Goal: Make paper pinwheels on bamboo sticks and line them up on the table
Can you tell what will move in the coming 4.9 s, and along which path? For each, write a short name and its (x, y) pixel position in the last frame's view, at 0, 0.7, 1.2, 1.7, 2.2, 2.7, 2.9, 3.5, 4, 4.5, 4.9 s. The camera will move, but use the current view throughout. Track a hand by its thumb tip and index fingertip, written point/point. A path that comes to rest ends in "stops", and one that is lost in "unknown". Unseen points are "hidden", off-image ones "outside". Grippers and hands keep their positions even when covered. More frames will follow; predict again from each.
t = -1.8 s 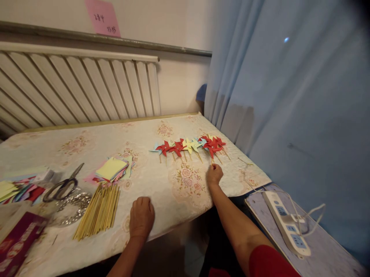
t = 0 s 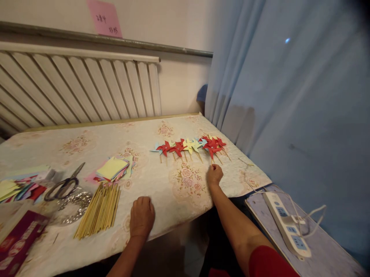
red paper pinwheel on a bamboo stick: (211, 148) (210, 147) (205, 145) (201, 146) (201, 146) stops
right hand: (213, 166)/(211, 165) (212, 166)/(210, 165) (208, 162)/(206, 162) (206, 161)/(205, 161) (206, 161)/(205, 161) (206, 161)/(205, 161) (206, 161)/(205, 160) (207, 161)/(206, 159) (210, 166)/(208, 164) (197, 182)/(196, 180) (184, 188)/(182, 187)

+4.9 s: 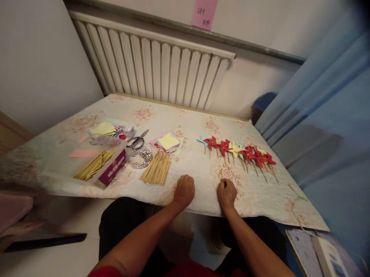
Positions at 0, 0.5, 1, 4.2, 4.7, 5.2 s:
yellow paper square: (168, 141) (168, 141) (168, 141) (166, 143) (172, 140) (181, 137)
left hand: (192, 184)/(193, 185) (191, 185)/(193, 188) (191, 184)/(192, 187) (185, 174)/(187, 178) (184, 174)/(186, 177) (183, 168)/(183, 171)
right hand: (224, 182)/(221, 181) (221, 182)/(220, 181) (216, 179)/(215, 178) (171, 143)/(170, 143) (175, 141)/(174, 141) (187, 138)/(186, 139)

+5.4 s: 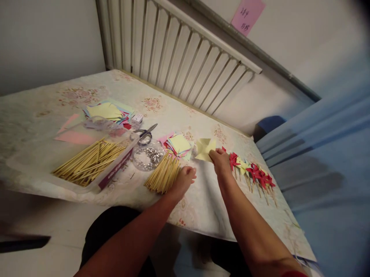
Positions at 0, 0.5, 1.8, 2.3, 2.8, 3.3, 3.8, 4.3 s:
yellow paper square: (205, 149) (200, 176) (200, 186) (202, 186) (203, 186) (204, 185) (205, 179) (205, 175)
left hand: (195, 169)/(195, 171) (200, 172)/(200, 168) (200, 184)/(199, 177) (198, 185)/(200, 183) unknown
right hand: (210, 152)/(211, 153) (208, 176)/(207, 175) (202, 183)/(201, 182) (206, 183)/(206, 182) (208, 183)/(207, 182) (208, 182)/(207, 181) (215, 178)/(212, 176) (210, 181)/(207, 176)

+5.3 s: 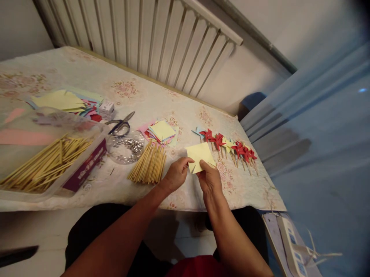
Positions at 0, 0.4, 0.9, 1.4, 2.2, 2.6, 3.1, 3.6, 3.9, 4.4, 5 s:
yellow paper square: (200, 156) (199, 156) (195, 156) (193, 158) (196, 164) stops
left hand: (186, 170)/(194, 163) (186, 166)/(192, 163) (190, 163)/(188, 165) (187, 162)/(186, 164) (189, 165)/(188, 170) (191, 167)/(191, 170) (189, 164)/(188, 167) stops
right hand: (200, 160)/(202, 154) (199, 160)/(200, 153) (195, 162)/(197, 157) (193, 164)/(196, 155) (201, 164)/(198, 162) (198, 166)/(198, 163) (196, 167)/(196, 163) (194, 168)/(194, 165) stops

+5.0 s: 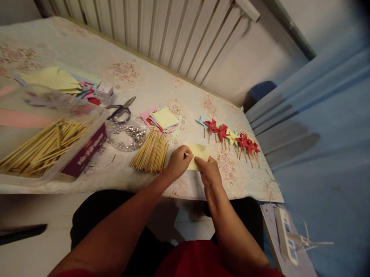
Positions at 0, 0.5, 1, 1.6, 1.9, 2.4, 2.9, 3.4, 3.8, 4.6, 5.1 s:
right hand: (195, 157)/(195, 154) (196, 157)/(196, 154) (194, 157)/(195, 154) (202, 161)/(205, 155) (201, 163)/(200, 159) (200, 165)/(197, 162) (197, 164)/(195, 163) (195, 163)/(195, 165) (196, 160)/(196, 164) stops

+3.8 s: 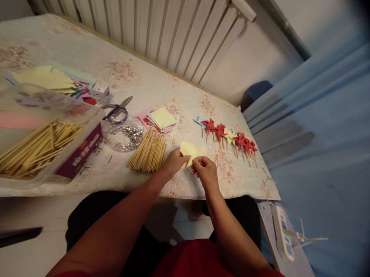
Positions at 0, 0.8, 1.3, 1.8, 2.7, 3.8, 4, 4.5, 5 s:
yellow paper square: (193, 152) (192, 153) (192, 152) (191, 152) (196, 164) (194, 154) (193, 155) (189, 153) (188, 153)
left hand: (193, 157)/(194, 154) (192, 158)/(194, 153) (192, 158)/(194, 153) (193, 157)/(194, 152) (194, 168)/(197, 166) (193, 157)/(192, 156) (193, 156)/(192, 156) (190, 153)/(189, 152) (188, 153)/(187, 152)
right hand: (194, 160)/(194, 164) (193, 161)/(193, 164) (193, 159)/(193, 164) (197, 157)/(198, 161) (194, 166)/(193, 161) (193, 156)/(193, 153) (193, 156)/(193, 154) (194, 158)/(195, 157) (197, 162)/(195, 162)

